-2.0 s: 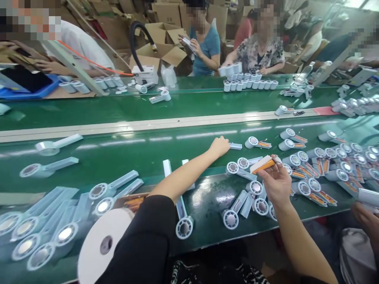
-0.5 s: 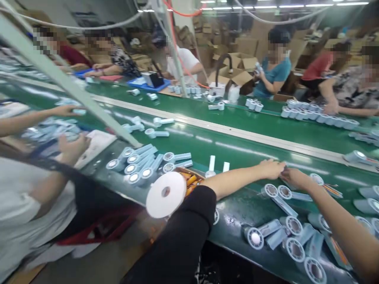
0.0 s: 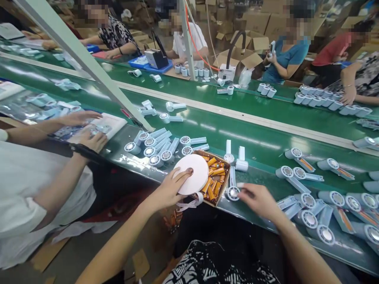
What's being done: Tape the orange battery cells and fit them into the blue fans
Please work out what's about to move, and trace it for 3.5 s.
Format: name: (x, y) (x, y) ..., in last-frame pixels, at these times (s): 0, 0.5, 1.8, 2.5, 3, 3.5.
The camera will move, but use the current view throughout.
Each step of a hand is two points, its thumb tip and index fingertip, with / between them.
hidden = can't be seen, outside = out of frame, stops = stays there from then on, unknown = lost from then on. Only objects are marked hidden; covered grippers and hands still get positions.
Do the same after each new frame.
white tape roll: (191, 174) (159, 173) (198, 181) (182, 172) stops
orange battery cell: hidden hidden (236, 171) (291, 208) (304, 182) (268, 149)
light blue fan: (233, 188) (233, 188) hidden (229, 188) (259, 155) (260, 150)
left hand: (184, 195)/(191, 176) (171, 188)/(161, 170) (210, 197)/(206, 181) (238, 203)/(231, 194) (253, 156)/(253, 159) (263, 145)/(262, 147)
right hand: (240, 194)/(240, 193) (200, 212)/(200, 211) (237, 168)/(242, 163) (299, 210)/(307, 200) (313, 185)/(323, 178) (270, 149)/(269, 147)

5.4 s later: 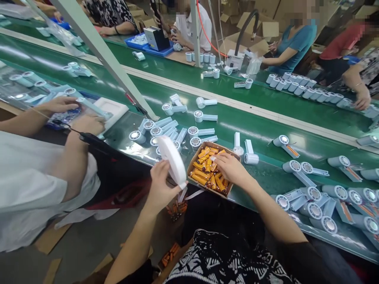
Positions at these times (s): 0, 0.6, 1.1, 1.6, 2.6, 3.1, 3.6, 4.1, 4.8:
white tape roll: hidden (199, 169) (220, 171) (233, 172) (209, 160) stops
orange battery cell: hidden (236, 165) (264, 169) (277, 170) (342, 217) (316, 154) (279, 147) hidden hidden
light blue fan: (250, 155) (250, 155) (250, 155) (250, 155) (260, 164) (267, 145) (270, 148) hidden hidden
right hand: (216, 170)/(209, 167) (235, 174)/(232, 166) (263, 168)/(262, 160) (277, 172)/(274, 164) (339, 217)/(344, 210) (314, 157)/(321, 152) (278, 151)/(277, 150) (271, 152)/(269, 151) (269, 150)/(270, 150)

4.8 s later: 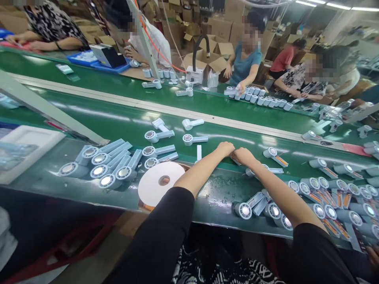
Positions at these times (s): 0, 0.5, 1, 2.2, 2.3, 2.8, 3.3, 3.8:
white tape roll: (162, 183) (162, 183) (162, 183) (163, 182) (163, 182) (148, 200) (160, 201) (161, 195)
orange battery cell: hidden hidden hidden hidden hidden (188, 181) (190, 190) (194, 189)
left hand: (230, 155)/(231, 153) (236, 153)/(238, 148) (240, 157)/(240, 158) (158, 202)/(167, 182) (151, 207)/(162, 185) (144, 226)/(149, 198) (153, 228)/(160, 204) (158, 221)/(167, 203)
right hand: (232, 156)/(234, 156) (236, 157)/(237, 158) (245, 160)/(245, 160) (219, 181)/(217, 179) (197, 191)/(194, 185) (184, 185)/(184, 175) (196, 200)/(189, 200) (189, 197)/(192, 176)

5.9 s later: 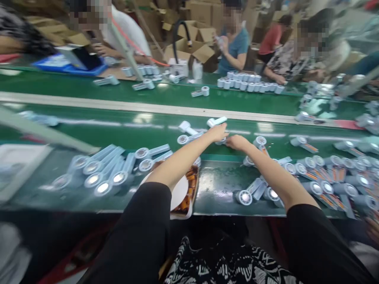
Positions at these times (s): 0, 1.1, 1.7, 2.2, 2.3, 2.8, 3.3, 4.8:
white tape roll: (175, 191) (107, 198) (146, 194) (157, 188) (157, 187) (157, 189) hidden (177, 171)
orange battery cell: hidden (170, 179) (179, 181) (188, 174) (193, 173) (277, 150) (280, 171) hidden
light blue fan: (222, 140) (263, 142) stops
light blue fan: (216, 121) (216, 121) (216, 121) (216, 121) (216, 121) (216, 121) (237, 123) (251, 132)
left hand: (228, 135)/(228, 129) (129, 214)/(106, 201) (145, 214)/(152, 196) (161, 204)/(162, 189) (167, 202)/(164, 188) (165, 207)/(164, 185) (238, 123)/(236, 124) (248, 135)/(247, 131)
right hand: (230, 132)/(229, 130) (168, 186)/(168, 176) (174, 194)/(180, 179) (182, 183)/(190, 167) (185, 181)/(195, 167) (270, 151)/(289, 140) (274, 179)/(279, 167) (251, 139)/(250, 136)

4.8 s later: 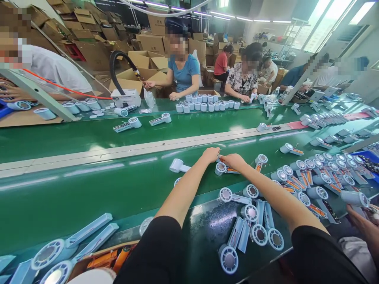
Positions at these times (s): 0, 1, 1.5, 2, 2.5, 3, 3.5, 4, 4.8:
white tape roll: (95, 278) (95, 278) outside outside outside outside outside outside outside
orange battery cell: hidden hidden hidden hidden outside outside outside outside (274, 231)
light blue fan: (219, 156) (237, 156) (251, 157) stops
left hand: (218, 159)/(216, 154) (210, 167)/(212, 161) outside outside outside outside outside outside (199, 208)/(199, 200)

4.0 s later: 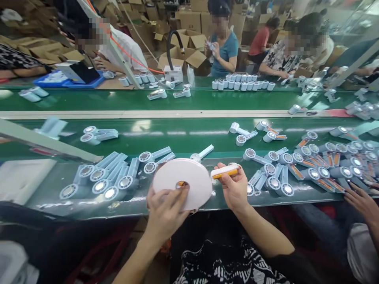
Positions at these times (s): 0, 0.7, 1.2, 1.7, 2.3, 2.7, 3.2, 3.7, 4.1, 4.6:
white tape roll: (182, 185) (148, 190) stops
orange battery cell: (225, 172) (287, 174) (284, 170) (233, 135) (234, 137) (235, 139) (236, 141) (236, 139) (242, 137) (232, 127)
light blue fan: (245, 138) (245, 138) (235, 140) (231, 139) (227, 139) (228, 140) (232, 139) (234, 138) (238, 136) (227, 130)
light blue fan: (237, 129) (237, 129) (237, 129) (237, 129) (237, 129) (237, 129) (237, 129) (237, 129) (257, 126) (249, 127)
left hand: (186, 203)/(186, 188) (231, 151)/(230, 149) (226, 143)/(231, 143) unknown
right hand: (219, 177)/(226, 171) (288, 174)/(293, 171) (279, 172)/(278, 165) (230, 138)/(228, 133) (226, 144)/(227, 142) (228, 141)/(231, 142) (234, 136)/(235, 141) (235, 138)/(234, 142) (248, 129)/(250, 129) (245, 132)/(251, 125)

